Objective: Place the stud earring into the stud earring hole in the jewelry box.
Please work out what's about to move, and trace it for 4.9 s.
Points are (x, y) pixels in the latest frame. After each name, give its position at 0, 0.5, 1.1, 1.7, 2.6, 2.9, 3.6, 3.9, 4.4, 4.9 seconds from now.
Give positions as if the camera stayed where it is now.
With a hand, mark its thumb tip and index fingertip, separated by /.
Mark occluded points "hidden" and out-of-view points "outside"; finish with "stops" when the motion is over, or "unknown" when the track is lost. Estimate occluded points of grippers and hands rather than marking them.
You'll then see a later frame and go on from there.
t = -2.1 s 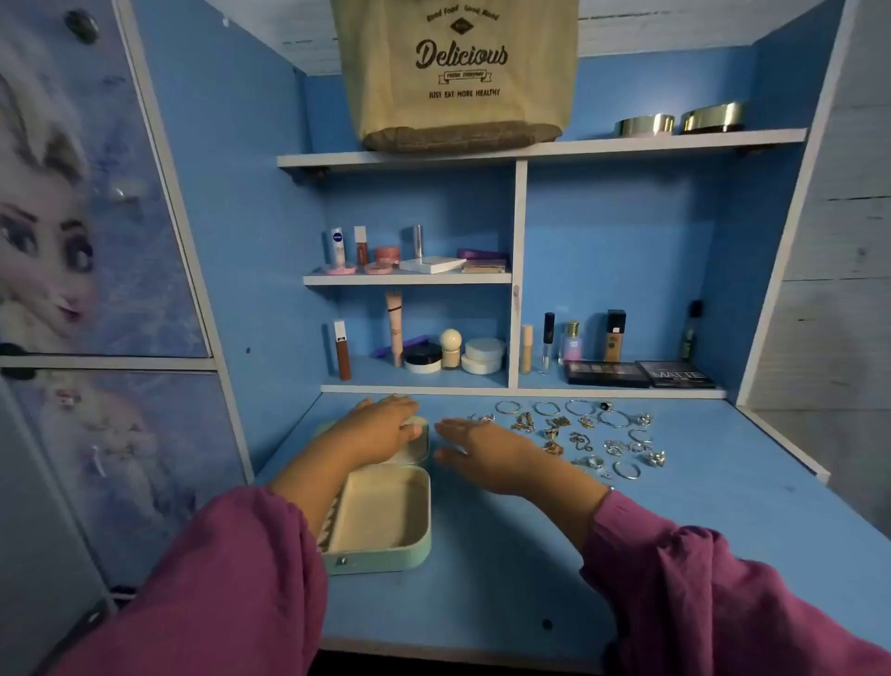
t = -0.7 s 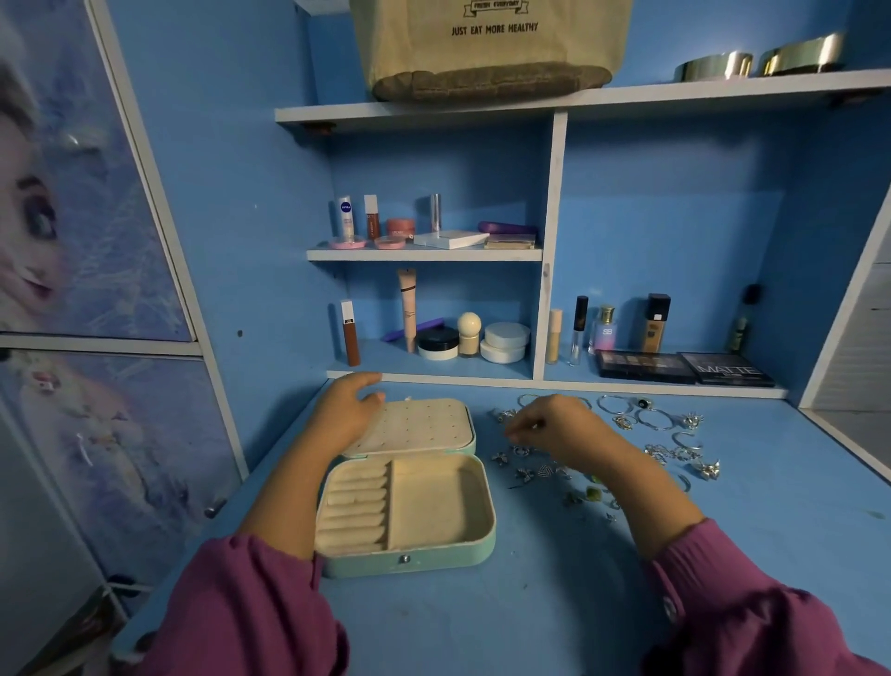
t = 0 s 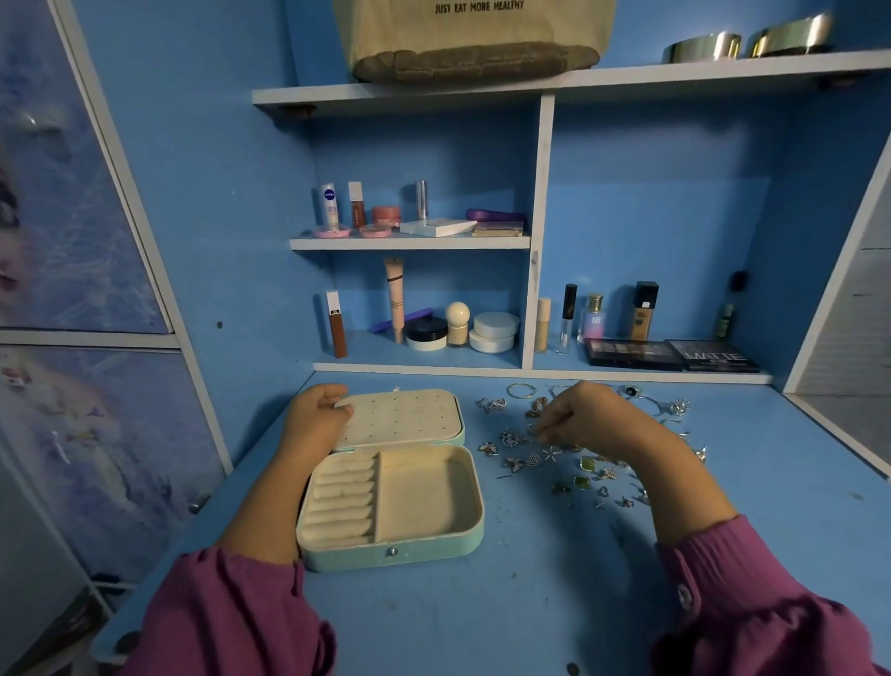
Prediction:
mint green jewelry box: (393, 482) (393, 478) (389, 472) (377, 471) (374, 471) (377, 470) (381, 443) (385, 420) (390, 443) (402, 444)
silver starfish stud earring: (550, 453) (551, 455) (421, 398) (342, 375) (341, 374) (340, 372) (334, 359) (343, 353) (335, 396) hidden
left hand: (347, 408)/(346, 390) (343, 400)/(334, 373) (331, 379)/(338, 389) (328, 376)/(332, 383) (330, 375)/(336, 383) (345, 380)/(346, 378) (338, 364)/(334, 354) (340, 356)/(337, 345) (322, 398)/(347, 393) (346, 440)/(356, 434)
right hand: (539, 440)/(531, 433) (553, 452)/(546, 447) (432, 393)/(425, 399) (352, 368)/(345, 371) (357, 368)/(353, 371) (369, 380)/(372, 374) (468, 424)/(470, 435) (459, 400)/(469, 409) (500, 435)/(494, 436) (538, 458)/(536, 452)

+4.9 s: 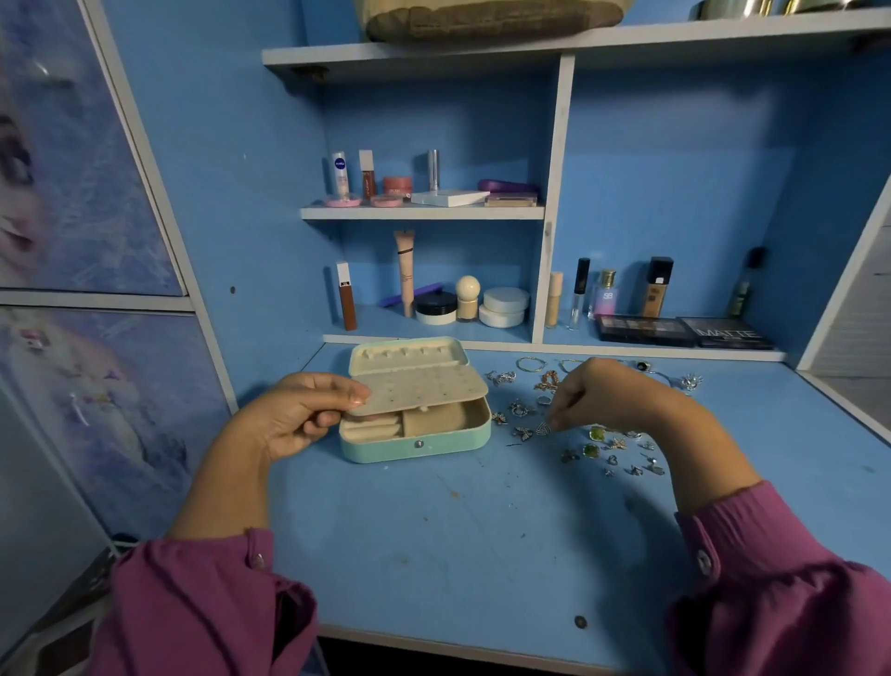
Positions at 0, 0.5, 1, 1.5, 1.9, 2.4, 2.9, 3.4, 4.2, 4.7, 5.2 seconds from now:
silver starfish stud earring: hidden hidden hidden hidden hidden hidden hidden hidden hidden (351, 363) (355, 321)
left hand: (358, 406)/(368, 399) (358, 405)/(368, 400) (360, 403)/(369, 395) (362, 401)/(368, 396) (362, 402)/(369, 396) (355, 400)/(367, 391) (356, 402)/(367, 394) (355, 402)/(363, 394) (355, 399)/(367, 393) (339, 341)/(357, 355) (347, 346)/(354, 348)
right hand: (548, 427)/(546, 421) (548, 445)/(547, 442) (530, 413)/(534, 415) (443, 385)/(449, 386) (444, 386)/(441, 388) (354, 378)/(371, 387) (350, 378)/(365, 386) (357, 387)/(356, 391) (365, 387)/(365, 389) (505, 342)/(496, 349) (539, 407)/(536, 407)

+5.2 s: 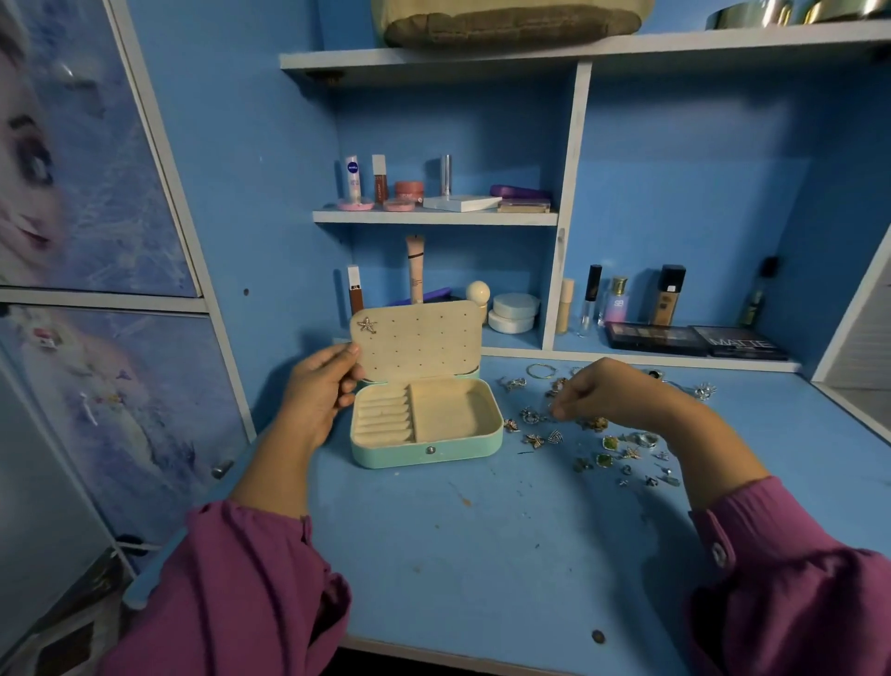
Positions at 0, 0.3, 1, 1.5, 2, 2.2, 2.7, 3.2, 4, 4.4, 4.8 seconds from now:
silver starfish stud earring: (366, 325) (367, 318) (366, 317) (367, 319) (367, 319) (368, 319) (369, 319) (369, 317) (372, 316) (369, 330) (361, 353)
silver starfish stud earring: (628, 453) (628, 453) (628, 453) (627, 454) (592, 401) (537, 380) (396, 356) (371, 335) (372, 328) (371, 339) hidden
right hand: (551, 414)/(548, 415) (549, 430)/(543, 425) (584, 426)/(581, 420) (632, 459)/(617, 444) (596, 408)/(591, 400) (541, 383)/(535, 380) (403, 361)/(401, 359) (378, 334)/(378, 336) (378, 324)/(391, 289) (384, 337)/(390, 309) (394, 364)/(390, 338)

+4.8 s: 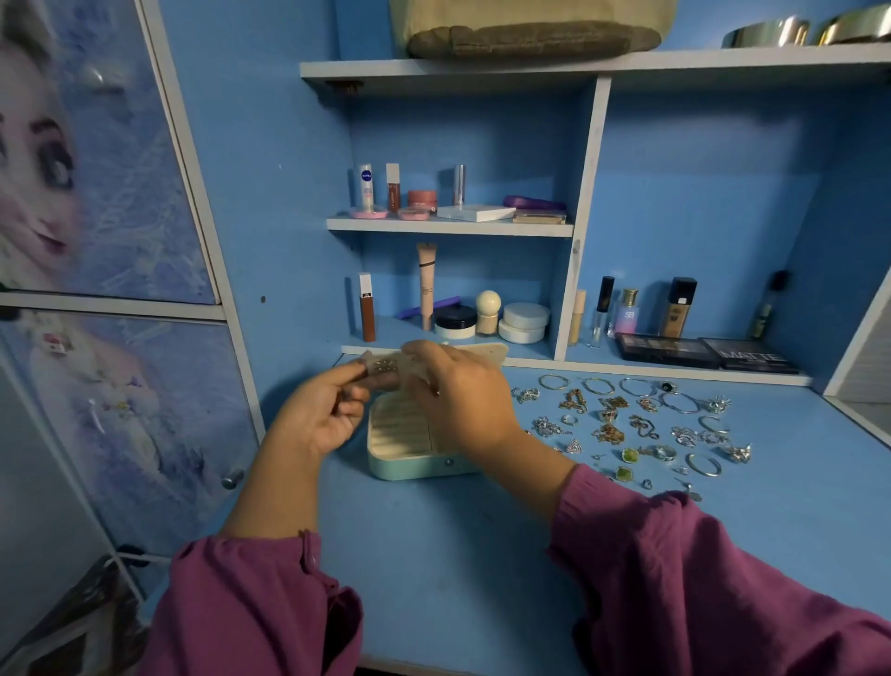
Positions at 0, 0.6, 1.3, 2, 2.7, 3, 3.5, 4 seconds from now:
mint green jewelry box: (434, 414) (442, 418) (455, 423) stops
left hand: (366, 366)/(374, 359) (384, 400)/(393, 394) (393, 414)/(407, 409) stops
right hand: (411, 374)/(408, 347) (509, 409)/(536, 418) (535, 419)/(534, 426) (599, 456)/(603, 458) (578, 446)/(591, 455) (595, 463)/(598, 468) (593, 489)/(589, 481) (596, 499)/(591, 489)

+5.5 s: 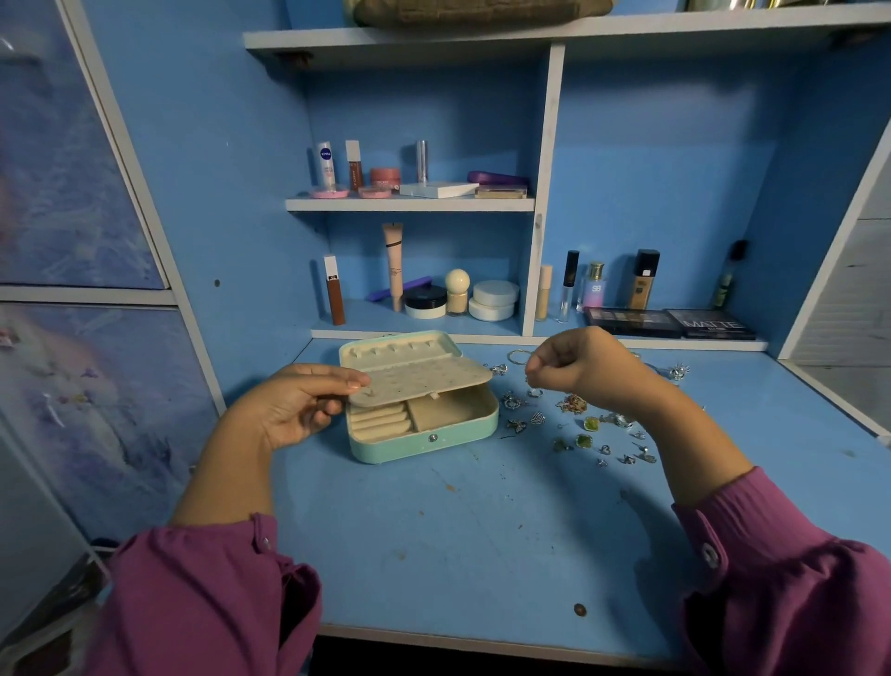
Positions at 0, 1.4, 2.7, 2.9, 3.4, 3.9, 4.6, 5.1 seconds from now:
mint green jewelry box: (420, 400) (415, 402) (418, 402) (420, 400) (416, 382) stops
left hand: (358, 394)/(370, 387) (359, 391)/(367, 382) (358, 380)/(367, 375) (346, 349)/(361, 356) (345, 343)/(352, 342) (352, 356)/(358, 354) stops
right hand: (528, 377)/(527, 377) (361, 383)/(360, 378) (384, 363)/(383, 369) (446, 310)/(443, 314) (480, 388)/(481, 386) (511, 392)/(509, 392) (559, 418)/(564, 424) (527, 350)/(525, 351)

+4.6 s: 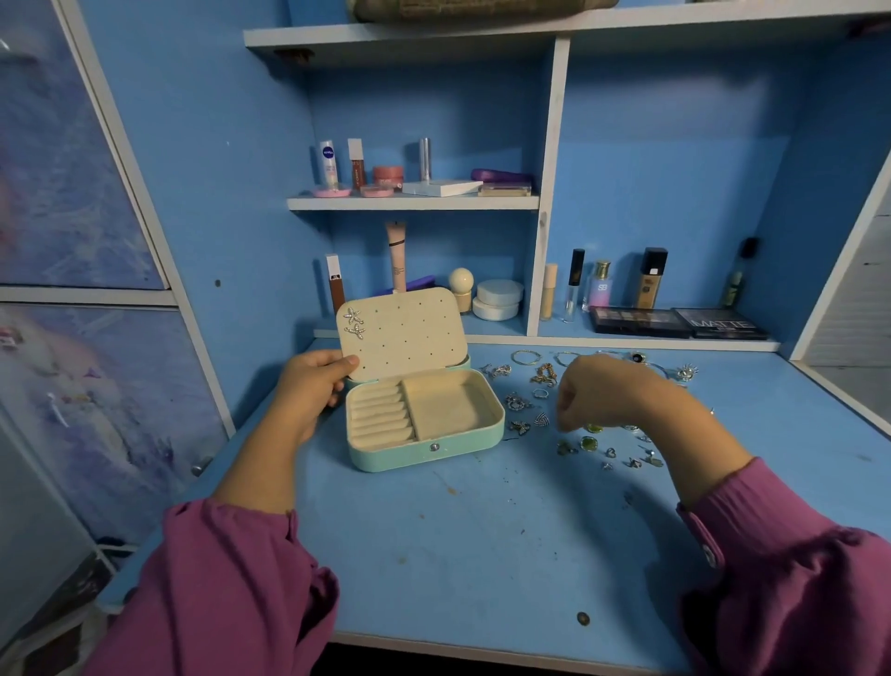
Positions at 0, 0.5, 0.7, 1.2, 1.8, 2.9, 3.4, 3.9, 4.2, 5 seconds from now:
silver starfish stud earring: (351, 318) (351, 317) (353, 317) (354, 313) (355, 313) (358, 313) (354, 320) (353, 333) (356, 366) hidden
silver starfish stud earring: (355, 330) (356, 329) (357, 329) (358, 325) (358, 325) (360, 325) (358, 331) (357, 341) (363, 368) hidden
left hand: (354, 358)/(359, 354) (353, 361)/(359, 355) (354, 361)/(361, 355) (354, 360)/(361, 349) (355, 359)/(361, 348) (359, 343)/(352, 357) (358, 359)/(359, 356) (339, 356)/(345, 353) (346, 372)/(354, 370) (361, 387)/(361, 382)
right hand: (563, 420)/(569, 426) (530, 351)/(528, 352) (486, 349)/(484, 349) (372, 351)/(368, 351) (371, 348)/(361, 346) (374, 351)/(376, 354) (481, 362)/(485, 366) (525, 377)/(530, 376) (540, 419)/(538, 415) (546, 455)/(540, 451)

